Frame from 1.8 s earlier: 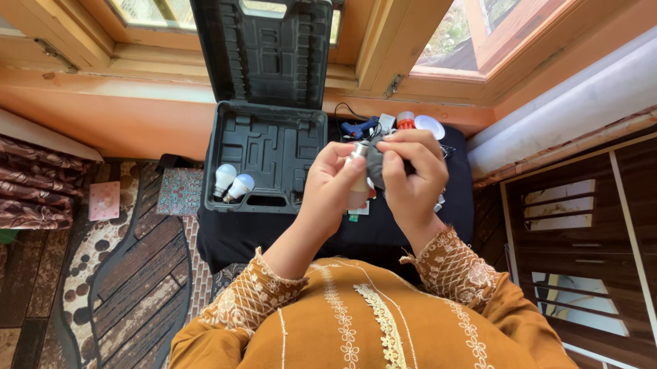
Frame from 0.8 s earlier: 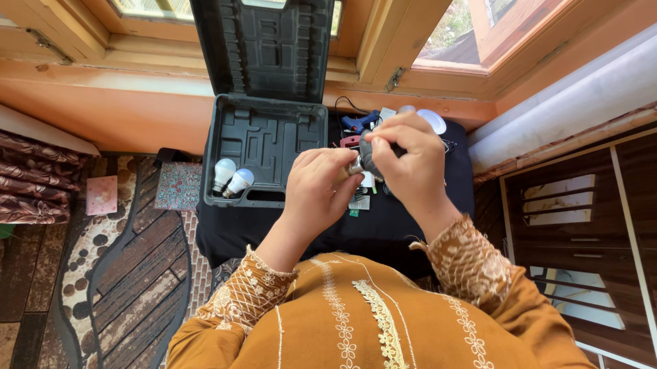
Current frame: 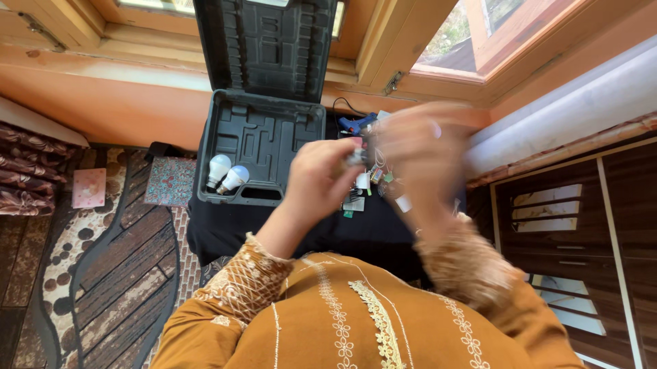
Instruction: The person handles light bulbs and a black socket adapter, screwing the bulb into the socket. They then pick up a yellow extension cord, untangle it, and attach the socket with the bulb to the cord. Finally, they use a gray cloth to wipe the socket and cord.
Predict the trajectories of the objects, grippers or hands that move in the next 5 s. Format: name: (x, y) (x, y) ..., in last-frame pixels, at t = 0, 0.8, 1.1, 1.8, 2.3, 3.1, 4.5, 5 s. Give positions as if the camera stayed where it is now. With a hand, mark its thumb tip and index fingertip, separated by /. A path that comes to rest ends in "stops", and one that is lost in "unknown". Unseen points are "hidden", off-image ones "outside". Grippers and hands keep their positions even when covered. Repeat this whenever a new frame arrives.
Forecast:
white LED light bulb: (349, 162) (333, 171) (332, 168) (325, 160) (324, 163) (321, 159) (336, 174) (350, 172)
gray cloth: (378, 144) (384, 137) (380, 150) (372, 179) (361, 189) (353, 197) (357, 152) (392, 151)
left hand: (359, 171)/(354, 149) (352, 176)/(350, 157) (349, 172)/(348, 152) (344, 160)/(339, 142) (345, 161)/(339, 143) (341, 153)/(328, 141) (353, 172)/(346, 156) (370, 175)/(367, 151)
right hand: (403, 131)/(396, 127) (390, 128)/(380, 126) (362, 148)/(355, 146) (365, 183)/(361, 136) (356, 189)/(348, 139) (340, 203)/(341, 146) (366, 140)/(366, 141) (404, 133)/(404, 133)

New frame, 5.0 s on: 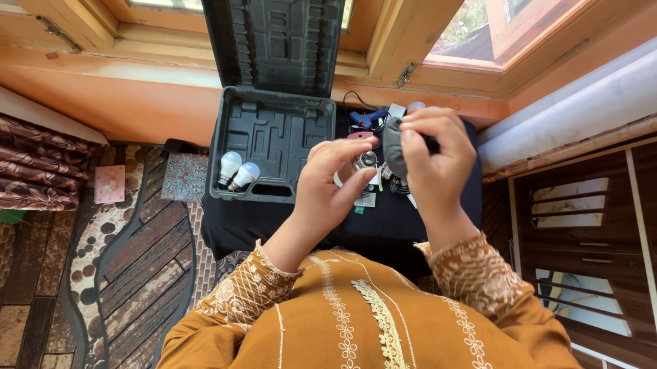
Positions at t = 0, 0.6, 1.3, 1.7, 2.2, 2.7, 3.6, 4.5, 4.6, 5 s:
white LED light bulb: (351, 169) (357, 177) (354, 148) (370, 158) (380, 162) (372, 172) (364, 192) (283, 198) (278, 201) (270, 204)
gray cloth: (395, 147) (396, 151) (372, 174) (405, 182) (410, 155) (408, 182) (411, 191) (331, 177) (319, 174) (321, 176)
left hand: (373, 171)/(368, 147) (341, 142)/(363, 141) (336, 135)/(365, 135) (367, 154)/(368, 135) (381, 162)/(378, 152) (350, 158)/(376, 162) (359, 181)/(364, 182) (269, 186)/(286, 188) (264, 189)/(281, 191) (264, 191)/(271, 194)
right hand: (407, 127)/(407, 127) (404, 135)/(403, 135) (370, 175)/(374, 176) (421, 166)/(418, 164) (418, 144)/(419, 144) (383, 176)/(386, 177) (388, 189)/(388, 191) (334, 164)/(341, 169) (325, 167)/(339, 166) (328, 180)/(342, 168)

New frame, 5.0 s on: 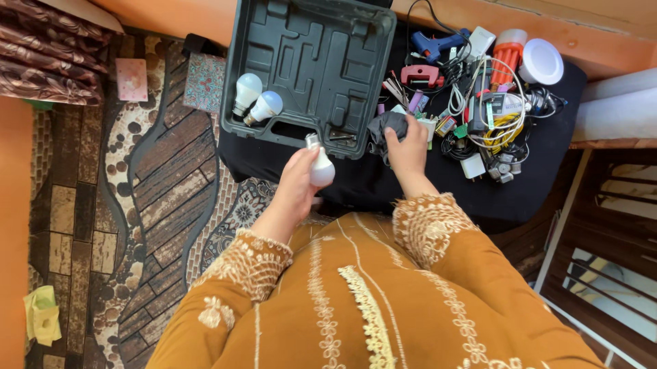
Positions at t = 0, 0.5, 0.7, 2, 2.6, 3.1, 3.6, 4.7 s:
white LED light bulb: (320, 165) (350, 122) (364, 116) (345, 134) stops
yellow cord with black socket: (500, 130) (500, 130) (500, 130) (500, 130) (500, 143) (523, 142) (531, 160) (431, 153)
left hand: (313, 147)/(321, 148) (361, 123)/(345, 119) (372, 121)/(355, 114) (499, 191)/(496, 169) (480, 197)/(473, 177) (464, 199)/(458, 179) (463, 198)/(459, 177) (428, 155)/(429, 145)
right hand: (388, 130)/(408, 116) (450, 193)/(467, 182) (473, 207)/(490, 198) (503, 168)/(511, 151) (521, 154)/(510, 155) (565, 151)/(546, 149) (611, 174)/(575, 164) (500, 163)/(476, 151)

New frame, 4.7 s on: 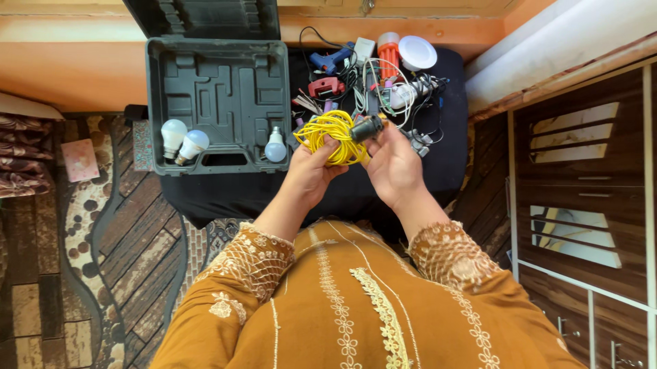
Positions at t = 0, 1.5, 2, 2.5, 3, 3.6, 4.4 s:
yellow cord with black socket: (334, 136) (323, 144) (318, 144) (328, 148) (334, 141) (334, 163) (312, 151)
left hand: (335, 140)/(336, 133) (323, 144)/(324, 138) (316, 136)/(314, 135) (308, 134)/(323, 144) (328, 140)/(340, 139) (326, 143)/(326, 156) (300, 132)/(304, 141)
right hand: (386, 127)/(366, 124) (406, 129)/(400, 124) (352, 187)/(364, 184) (359, 161)/(356, 165) (340, 170)/(350, 158) (357, 171)/(374, 175) (361, 186)/(355, 196)

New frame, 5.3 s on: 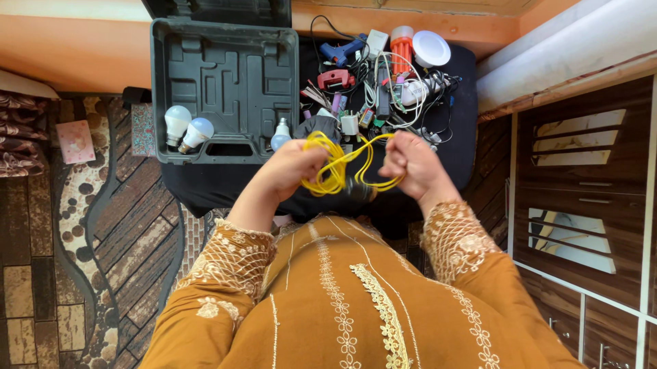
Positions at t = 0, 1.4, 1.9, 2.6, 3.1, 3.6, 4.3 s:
yellow cord with black socket: (331, 166) (300, 123) (319, 148) (259, 93) (233, 59) (293, 90) (235, 48)
left hand: (323, 149)/(319, 159) (292, 112)/(295, 127) (305, 143)/(293, 153) (249, 112)/(251, 86) (165, 63)/(193, 70) (250, 73)/(268, 99) (182, 26)/(203, 41)
right hand: (398, 134)/(394, 147) (360, 165)/(367, 107) (381, 118)/(374, 120) (377, 164)/(387, 178) (382, 87)/(390, 99) outside (377, 123)/(381, 116)

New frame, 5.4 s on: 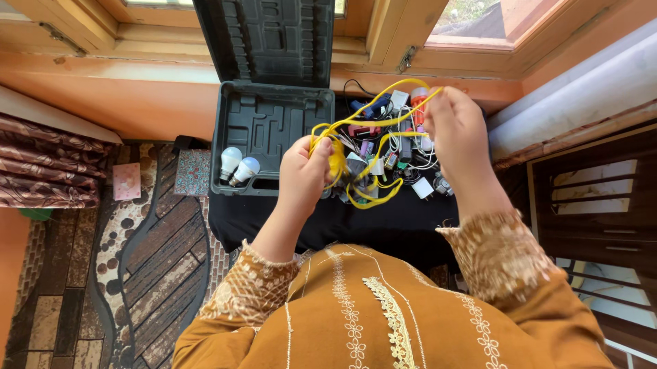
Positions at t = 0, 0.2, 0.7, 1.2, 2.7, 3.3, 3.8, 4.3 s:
yellow cord with black socket: (337, 156) (324, 145) (306, 125) (317, 134) (264, 116) (332, 149) (296, 127) (339, 153)
left hand: (323, 139)/(328, 151) (300, 119)/(311, 131) (260, 109)/(275, 125) (274, 115)/(290, 129) (223, 111)/(242, 115) (315, 138)/(318, 154) (251, 113)/(266, 118) (301, 123)/(317, 136)
right hand: (431, 101)/(424, 117) (362, 224)/(370, 222) (428, 144)/(431, 166) (382, 174)/(384, 175) (388, 184)/(394, 192) (530, 92)/(507, 115) (394, 183)/(405, 188) (338, 200)/(352, 147)

